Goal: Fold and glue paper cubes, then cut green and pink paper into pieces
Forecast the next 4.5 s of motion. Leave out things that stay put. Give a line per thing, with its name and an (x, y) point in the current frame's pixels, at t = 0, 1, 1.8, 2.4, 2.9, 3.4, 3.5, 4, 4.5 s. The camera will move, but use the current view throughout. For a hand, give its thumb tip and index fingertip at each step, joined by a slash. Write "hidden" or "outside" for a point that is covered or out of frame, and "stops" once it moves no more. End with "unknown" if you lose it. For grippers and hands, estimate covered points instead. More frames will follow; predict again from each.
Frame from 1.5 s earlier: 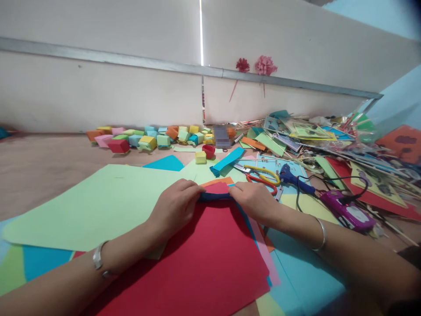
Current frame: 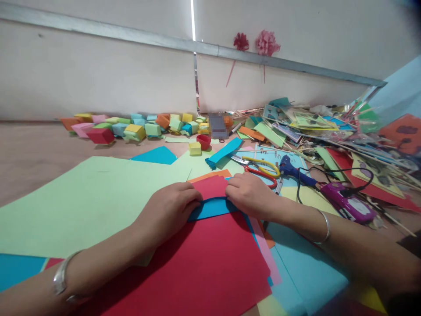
blue paper strip: (212, 208) (213, 211) (217, 211) (216, 210) (218, 202) (220, 205) (220, 206) (222, 213) (223, 213)
left hand: (195, 199)/(198, 205) (185, 206)/(189, 221) (199, 204)/(193, 216) (211, 205)/(202, 215) (220, 202)/(200, 220) (226, 197)/(198, 219) (224, 199)/(197, 222) (220, 206)/(207, 225) (223, 215)/(212, 226)
right hand: (231, 191)/(232, 197) (228, 202)/(236, 212) (227, 204)/(228, 202) (229, 201)/(227, 203) (232, 196)/(225, 200) (233, 197)/(227, 204) (233, 197)/(227, 204) (240, 209)/(228, 213) (242, 211)/(231, 215)

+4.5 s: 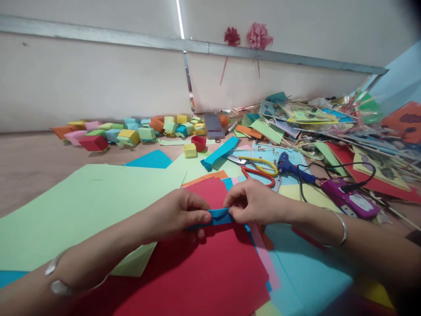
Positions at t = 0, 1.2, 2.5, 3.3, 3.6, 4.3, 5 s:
blue paper strip: (218, 217) (220, 211) (217, 201) (213, 213) (212, 216) (217, 210) (213, 215)
left hand: (216, 219)/(207, 231) (221, 209)/(202, 232) (200, 213)/(212, 200) (222, 215)/(221, 225) (220, 228)/(217, 235) (209, 212)/(213, 220) (193, 213)/(197, 218)
right hand: (238, 214)/(226, 219) (243, 190)/(245, 199) (233, 197)/(243, 202) (223, 208)/(233, 216) (226, 209)/(242, 215) (232, 201)/(232, 208) (229, 207)/(230, 210)

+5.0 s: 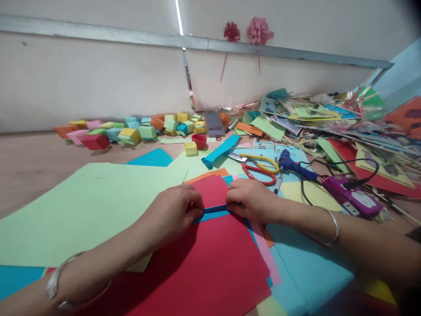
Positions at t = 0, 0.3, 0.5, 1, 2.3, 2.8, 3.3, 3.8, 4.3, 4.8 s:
blue paper strip: (214, 212) (215, 211) (215, 212) (217, 211) (215, 204) (214, 198) (215, 181) (218, 198) (219, 226) (221, 220)
right hand: (230, 204)/(231, 207) (233, 200)/(233, 207) (234, 199)/(234, 207) (231, 209)/(238, 219) (229, 198)/(230, 205) (224, 199)/(232, 206) (229, 185)/(240, 198) (227, 195)/(227, 201) (221, 207)/(222, 209) (221, 208)/(217, 204)

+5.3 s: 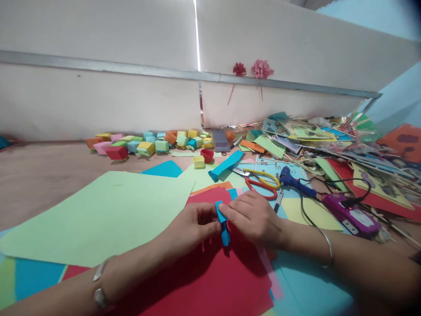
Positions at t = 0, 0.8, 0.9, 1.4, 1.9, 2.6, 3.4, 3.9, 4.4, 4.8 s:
blue paper strip: (223, 223) (221, 218) (221, 219) (219, 215) (221, 212) (222, 206) (226, 210) (219, 202) stops
thin metal knife blade: (277, 207) (277, 207) (277, 207) (277, 207) (277, 207) (277, 207) (277, 207) (272, 224) (252, 197) (251, 196)
left hand: (234, 225)/(225, 229) (228, 211)/(221, 225) (227, 212)/(222, 223) (229, 218)/(227, 212) (207, 213)/(223, 192) (215, 212)/(220, 209) (212, 215)/(226, 210) (215, 205)/(216, 207) (217, 200)/(219, 204) (219, 201)/(220, 209)
right hand: (227, 215)/(220, 209) (224, 232)/(225, 230) (224, 231)/(226, 228) (228, 222)/(221, 222) (225, 217)/(222, 211) (230, 205)/(228, 206) (223, 214)/(222, 212) (278, 207)/(276, 213) (268, 197)/(264, 200) (265, 198)/(264, 203)

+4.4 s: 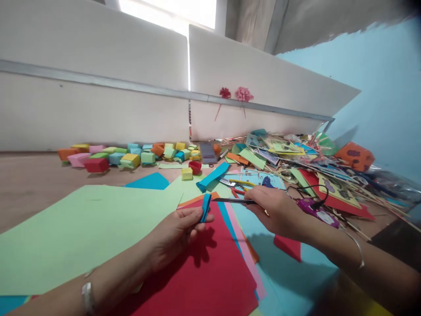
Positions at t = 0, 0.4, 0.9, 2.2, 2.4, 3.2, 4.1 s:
blue paper strip: (206, 207) (207, 208) (207, 208) (195, 195) (207, 207) (216, 222) (210, 233)
thin metal knife blade: (237, 201) (235, 201) (226, 201) (242, 195) (250, 216) hidden (262, 217)
left hand: (205, 209)/(207, 213) (207, 209)/(208, 217) (208, 208)/(209, 220) (201, 201)/(197, 206) (205, 213)/(205, 219) (209, 226)/(210, 237) (216, 234)/(205, 251)
right hand: (250, 202)/(248, 206) (248, 203)/(247, 208) (236, 205)/(227, 204) (252, 194)/(244, 198) (251, 211)/(246, 213) (218, 219)/(224, 229) (208, 229)/(213, 234)

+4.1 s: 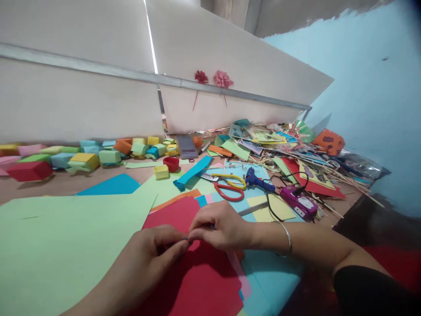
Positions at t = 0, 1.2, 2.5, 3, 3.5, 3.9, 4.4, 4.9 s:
blue paper strip: (187, 238) (179, 220) (178, 217) (178, 219) (177, 220) (179, 216) (180, 220) (177, 228)
left hand: (193, 239)/(183, 259) (186, 218)/(188, 223) (183, 217)/(188, 217) (185, 221)/(188, 216) (185, 222)/(189, 218) (182, 223)/(187, 219) (185, 224)/(190, 219) (180, 216)/(188, 219)
right hand: (185, 234)/(191, 239) (207, 203)/(206, 208) (182, 215)/(175, 215) (187, 214)/(175, 214) (189, 213)/(173, 213) (186, 217)/(172, 213) (189, 214)/(174, 214) (192, 209)/(174, 211)

